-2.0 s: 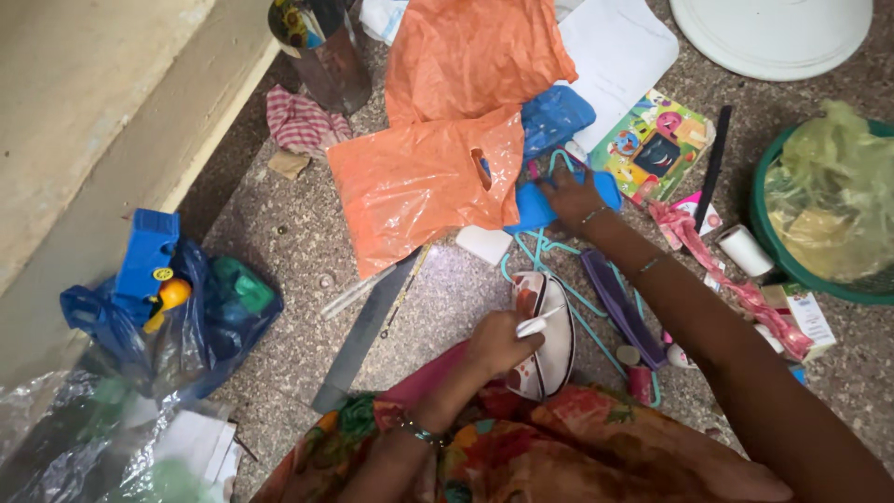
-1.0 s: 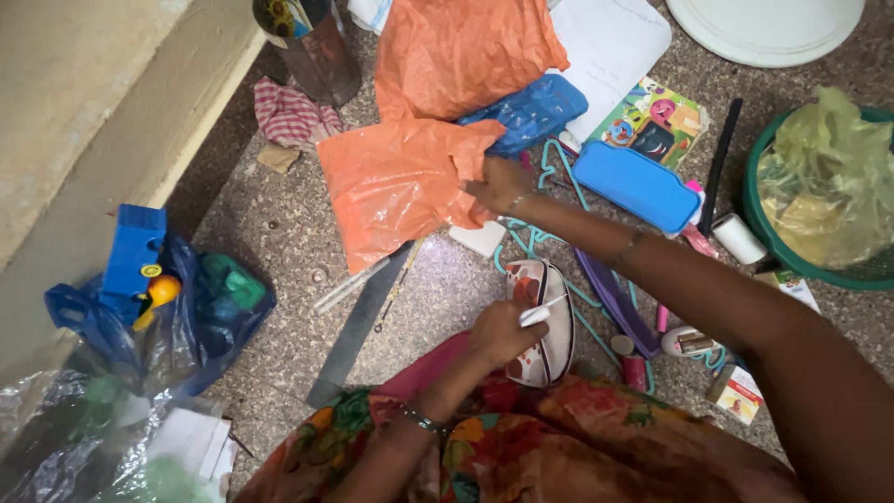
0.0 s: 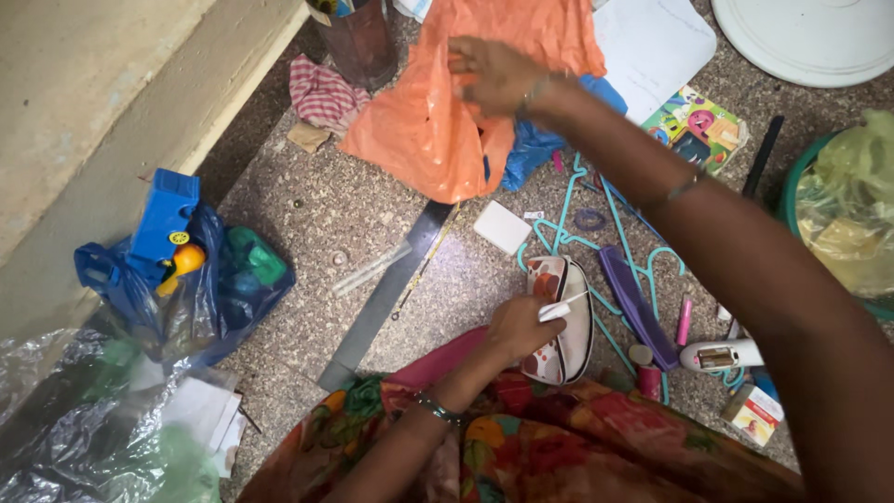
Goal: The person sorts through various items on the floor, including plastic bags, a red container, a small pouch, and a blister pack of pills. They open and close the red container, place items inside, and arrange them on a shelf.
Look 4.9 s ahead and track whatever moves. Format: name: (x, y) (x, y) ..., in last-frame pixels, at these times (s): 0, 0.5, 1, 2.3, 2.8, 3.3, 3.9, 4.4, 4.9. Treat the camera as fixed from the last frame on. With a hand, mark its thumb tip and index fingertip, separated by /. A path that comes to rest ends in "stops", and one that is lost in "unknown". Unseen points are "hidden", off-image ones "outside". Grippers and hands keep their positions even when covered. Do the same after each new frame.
orange plastic bag with cut-out handle: (426, 129) (423, 133) (309, 235) stops
white pouch with orange dots: (560, 320) (560, 300) (496, 255) (520, 321) stops
white thermometer and pen-like tube: (556, 310) (534, 279) (451, 237) (410, 203) (140, 207) outside outside outside outside
large clear plastic bag: (98, 419) (98, 419) (98, 419) (98, 419) (98, 419) (98, 419) (98, 419) (98, 419) outside
left hand: (562, 325)/(552, 321) (544, 292)/(538, 290) (471, 237)/(479, 239) (405, 166)/(422, 170) (102, 146)/(168, 155) outside outside outside outside
right hand: (458, 99)/(439, 42) (492, 183)/(467, 112) (461, 246)/(471, 198) (408, 184)/(432, 229) outside/(65, 252) outside outside outside/(145, 498) (132, 430)/(116, 408)

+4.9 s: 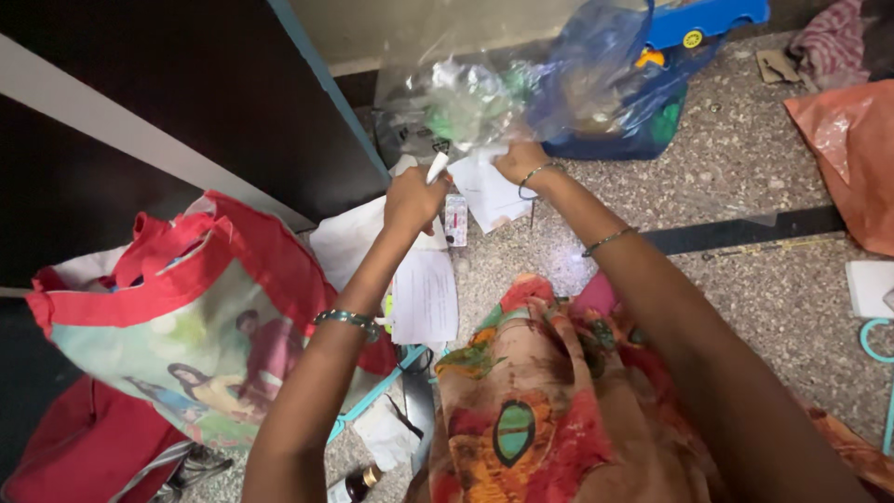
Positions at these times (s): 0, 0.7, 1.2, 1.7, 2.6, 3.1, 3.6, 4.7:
white thermometer and pen-like tube: (437, 168) (443, 157) (476, 164) (425, 193) (377, 190) (396, 180) (412, 172) (540, 143)
blister pack of red pills: (455, 219) (557, 242) (635, 182) (458, 196) (417, 206) (434, 198) (455, 189) (586, 172)
large clear plastic bag: (468, 91) (466, 116) (457, 105) stops
white printed paper slip: (423, 296) (423, 296) (423, 296) (423, 296) (513, 237) (545, 208) (841, 203) (841, 203)
white cloth bag: (352, 238) (352, 238) (352, 238) (352, 238) (352, 238) (352, 238) (352, 238) (589, 192)
lime green toy car: (390, 307) (390, 307) (390, 307) (390, 307) (390, 307) (390, 307) (390, 307) (610, 205)
left hand: (448, 178)/(446, 185) (453, 168)/(452, 156) (523, 173)/(509, 187) (458, 178)/(468, 183) (420, 189)/(418, 190) (439, 184)/(435, 185) (454, 178)/(454, 179) (571, 165)/(567, 167)
right hand: (491, 163)/(496, 141) (551, 259)/(548, 221) (655, 189)/(645, 171) (505, 206)/(505, 189) (559, 258)/(536, 233) (573, 216)/(547, 182) (449, 273)/(425, 245) (584, 240)/(566, 224)

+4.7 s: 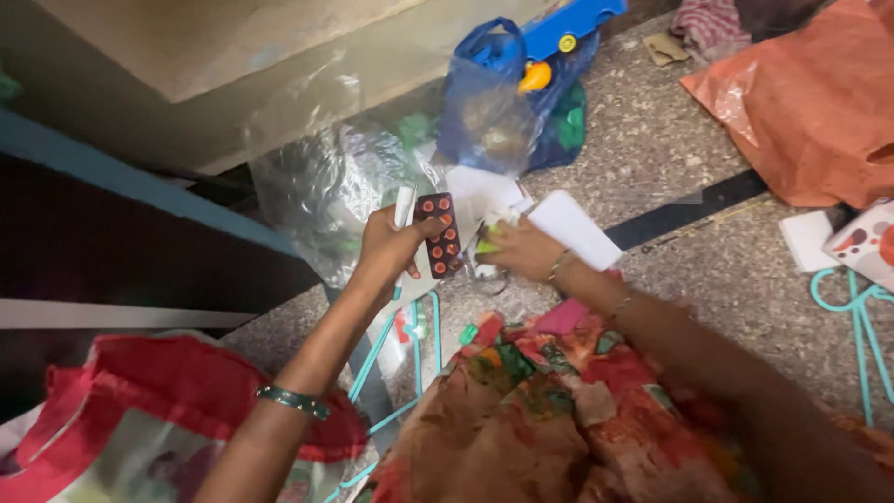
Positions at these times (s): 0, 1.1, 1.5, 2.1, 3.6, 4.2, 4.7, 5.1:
white thermometer and pen-like tube: (404, 210) (467, 165) (530, 145) (651, 148) (694, 49) (449, 14) (423, 124) (462, 127)
blister pack of red pills: (440, 235) (507, 197) (566, 185) (670, 199) (769, 98) (614, 22) (549, 156) (573, 154)
white cloth bag: (468, 238) (546, 199) (540, 193) stops
lime green toy car: (490, 245) (654, 151) (757, 207) (885, 194) hidden hidden hidden hidden
left hand: (438, 222)/(438, 222) (502, 181)/(496, 183) (564, 168)/(554, 173) (685, 174)/(672, 188) (774, 64)/(739, 87) outside/(539, 51) (537, 123)/(506, 141) (553, 137)/(525, 167)
right hand: (500, 267)/(479, 257) (667, 122)/(624, 135) (707, 174)/(694, 195) (873, 182)/(848, 188) (763, 108)/(737, 82) outside (791, 75)/(758, 4) (796, 113)/(757, 74)

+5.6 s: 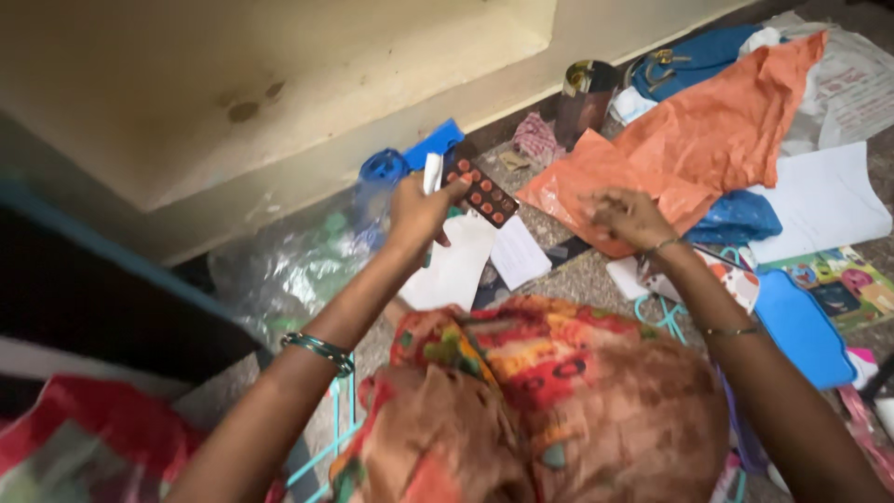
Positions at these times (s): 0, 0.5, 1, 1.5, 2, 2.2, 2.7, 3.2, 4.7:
white thermometer and pen-like tube: (432, 176) (454, 160) (453, 115) (487, 83) (473, 84) (456, 68) outside outside outside
blister pack of red pills: (482, 191) (488, 175) (483, 132) (516, 104) (496, 91) (488, 84) (399, 14) outside hidden
red and white checked cloth: (536, 137) (536, 137) (532, 121) (533, 99) (496, 202) (513, 210) (522, 201) stops
left hand: (463, 184)/(460, 192) (471, 168)/(471, 169) (470, 119)/(468, 129) (506, 88)/(495, 94) (497, 89)/(475, 102) (471, 61)/(448, 72) outside/(367, 12) outside outside
right hand: (592, 213)/(582, 203) (543, 199)/(543, 190) (525, 156)/(530, 137) (544, 79)/(527, 76) (504, 72)/(502, 92) (521, 67)/(521, 107) (471, 33)/outside outside outside

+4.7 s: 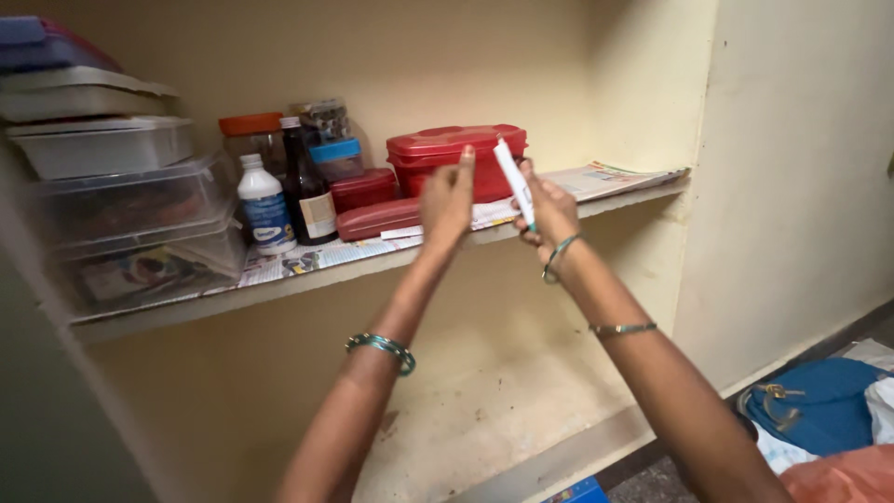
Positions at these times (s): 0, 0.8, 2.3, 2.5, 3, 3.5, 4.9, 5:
white thermometer and pen-like tube: (515, 182) (556, 97) (666, 99) (776, 158) outside outside outside outside
blister pack of red pills: hidden (563, 85) hidden (764, 145) outside outside outside outside
red oval container: (468, 175) (490, 153) (543, 150) (616, 225) outside outside outside outside
red oval lid: (455, 141) (482, 120) (542, 109) (611, 176) outside outside outside outside
left hand: (467, 160)/(461, 180) (483, 145)/(430, 114) (489, 122)/(481, 151) (556, 205)/(548, 231) outside outside outside outside
right hand: (527, 164)/(519, 192) (574, 72)/(559, 106) (633, 82)/(642, 106) (725, 157)/(742, 180) outside outside outside outside

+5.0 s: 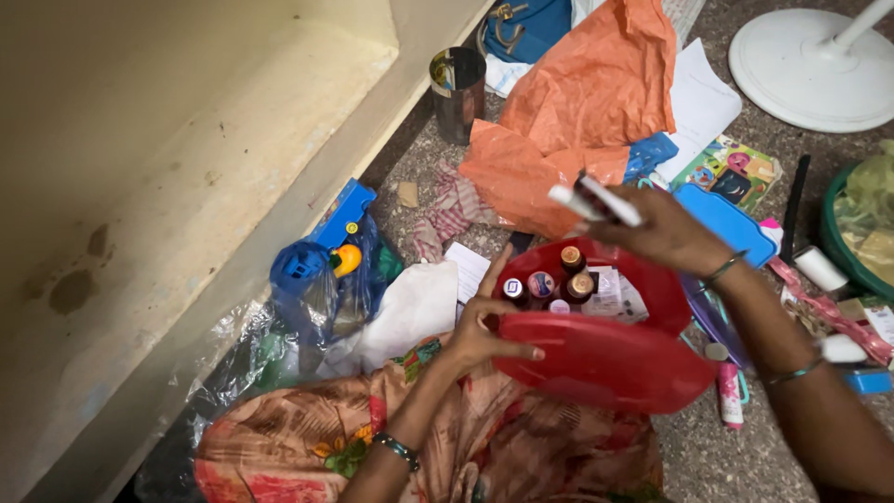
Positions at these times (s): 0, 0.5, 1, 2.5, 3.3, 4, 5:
white thermometer and pen-like tube: (601, 201) (624, 265) (628, 304) hidden hidden hidden hidden
blister pack of red pills: (595, 200) (615, 262) hidden hidden hidden hidden hidden
red oval container: (594, 284) (592, 297) (592, 296) (585, 332) (585, 336) (528, 293) (582, 327)
red oval lid: (603, 361) (581, 370) (583, 365) (584, 310) (584, 317) (527, 282) (583, 309)
small brown cardboard piece: (408, 194) (408, 194) (408, 194) (408, 194) (408, 194) (399, 211) (433, 191)
left hand: (536, 352)/(531, 320) (524, 360)/(514, 344) (520, 347)/(511, 338) (525, 295)/(497, 285) (534, 337)/(498, 278) (499, 330)/(486, 274) (548, 383)/(513, 269)
right hand: (584, 237)/(586, 221) (623, 289)/(638, 268) (640, 282)/(647, 249) (664, 286)/(675, 297) (490, 210)/(487, 188) (415, 225)/(408, 208) (459, 193)/(452, 183)

